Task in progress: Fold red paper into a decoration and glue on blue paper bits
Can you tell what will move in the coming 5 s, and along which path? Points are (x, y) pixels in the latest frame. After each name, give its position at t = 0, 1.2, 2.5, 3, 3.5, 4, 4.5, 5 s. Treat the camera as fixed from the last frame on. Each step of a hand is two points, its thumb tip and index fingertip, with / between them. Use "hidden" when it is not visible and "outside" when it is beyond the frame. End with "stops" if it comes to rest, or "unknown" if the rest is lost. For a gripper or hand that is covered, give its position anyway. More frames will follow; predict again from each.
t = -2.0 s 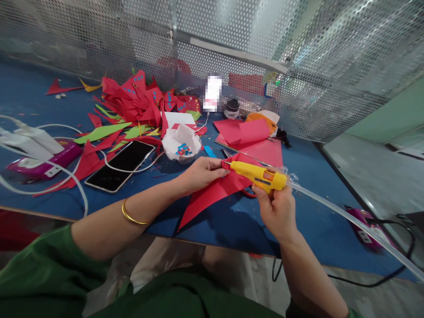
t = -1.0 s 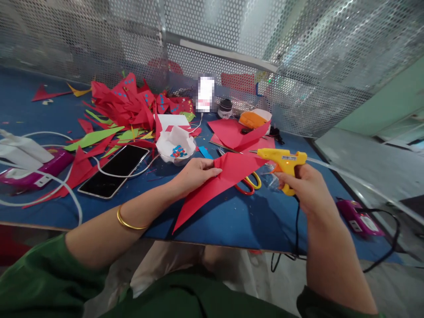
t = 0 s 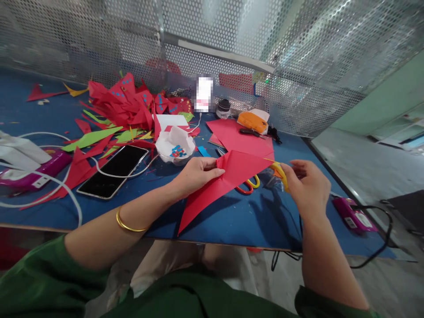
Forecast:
folded red paper triangle: (222, 181) (226, 192) stops
left hand: (227, 172)/(229, 172) (230, 172)/(223, 178) (226, 169)/(221, 177) (230, 174)/(224, 180) (229, 173)/(222, 180) (230, 177)/(220, 185) (229, 176)/(220, 186) (231, 180)/(220, 187)
right hand: (280, 165)/(284, 165) (232, 172)/(233, 165) (228, 174)/(229, 167) (229, 175)/(231, 167) (232, 173)/(232, 167) (230, 172)/(229, 166) (231, 172)/(228, 166) (234, 169)/(230, 168)

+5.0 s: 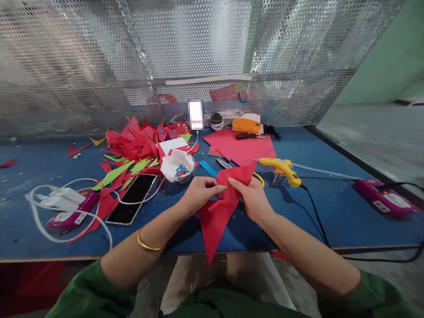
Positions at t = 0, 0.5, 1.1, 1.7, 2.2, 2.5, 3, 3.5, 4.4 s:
left hand: (229, 187)/(222, 195) (228, 183)/(223, 191) (226, 179)/(220, 188) (228, 183)/(221, 189) (230, 184)/(222, 190) (229, 184)/(226, 189) (228, 181)/(226, 189) (227, 184)/(224, 188) (223, 175)/(220, 183)
right hand: (228, 177)/(227, 176) (227, 180)/(227, 176) (225, 181)/(225, 176) (223, 182)/(222, 178) (224, 182)/(225, 177) (225, 180)/(226, 178) (228, 179)/(230, 176) (226, 181)/(227, 176) (222, 187)/(222, 178)

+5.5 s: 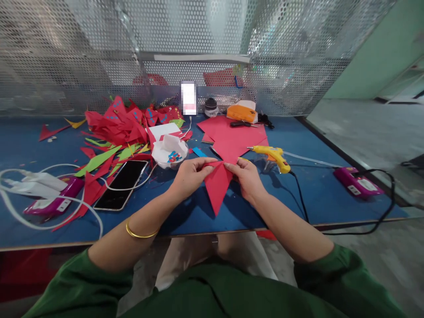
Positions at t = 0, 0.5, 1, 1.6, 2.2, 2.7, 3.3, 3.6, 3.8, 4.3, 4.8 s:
yellow hot glue gun: (275, 155) (273, 155) (275, 150) (257, 143) (248, 163) (243, 167) stops
left hand: (216, 168)/(220, 163) (209, 164)/(214, 159) stops
right hand: (223, 162)/(224, 164) (275, 158)/(282, 165) (274, 160)/(277, 160) (254, 150)/(249, 150) (241, 171)/(242, 155) (237, 175)/(238, 155) (235, 175)/(237, 157) stops

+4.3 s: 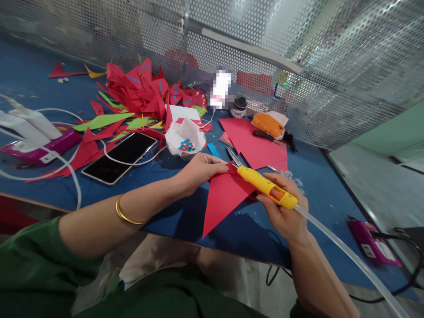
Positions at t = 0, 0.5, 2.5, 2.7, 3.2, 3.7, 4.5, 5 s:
yellow hot glue gun: (269, 188) (269, 188) (298, 177) (294, 180) (304, 189) stops
folded red paper triangle: (225, 188) (225, 188) (228, 172) (230, 174) (233, 175) (243, 174) (246, 181) (246, 181)
left hand: (228, 169)/(232, 171) (228, 169)/(232, 172) (226, 153)/(225, 152) (227, 155)/(227, 154) (231, 158)/(235, 154) (228, 158)/(233, 171) (241, 183)/(235, 186) (239, 187)/(236, 187)
right hand: (256, 193)/(264, 176) (257, 193)/(264, 176) (293, 181)/(297, 183) (290, 182)/(299, 186) (277, 183)/(257, 188) (249, 165)/(250, 164) (241, 172)/(245, 169) (241, 173)/(244, 171)

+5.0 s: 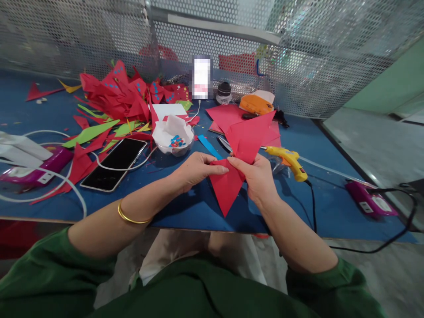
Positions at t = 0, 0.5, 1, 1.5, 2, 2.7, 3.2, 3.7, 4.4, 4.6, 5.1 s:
folded red paper triangle: (236, 164) (237, 162) (230, 173) (235, 164) (230, 173) (229, 172) (230, 171) (228, 174) (232, 166) stops
left hand: (230, 171)/(228, 172) (234, 167)/(224, 171) (234, 167)/(224, 172) (219, 167)/(209, 175) (136, 156)/(122, 150) (136, 160)/(122, 154) (171, 156)/(173, 154) (230, 165)/(222, 172) (226, 165)/(221, 173) (226, 168)/(219, 175) (226, 160)/(220, 172)

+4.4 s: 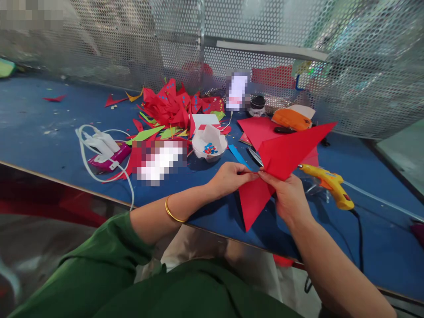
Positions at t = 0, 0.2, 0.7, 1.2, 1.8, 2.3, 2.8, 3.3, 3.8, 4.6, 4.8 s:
left hand: (260, 176)/(252, 183) (260, 179)/(251, 185) (261, 171)/(252, 182) (256, 174)/(252, 180) (259, 178)/(250, 183) (183, 143)/(176, 142) unknown

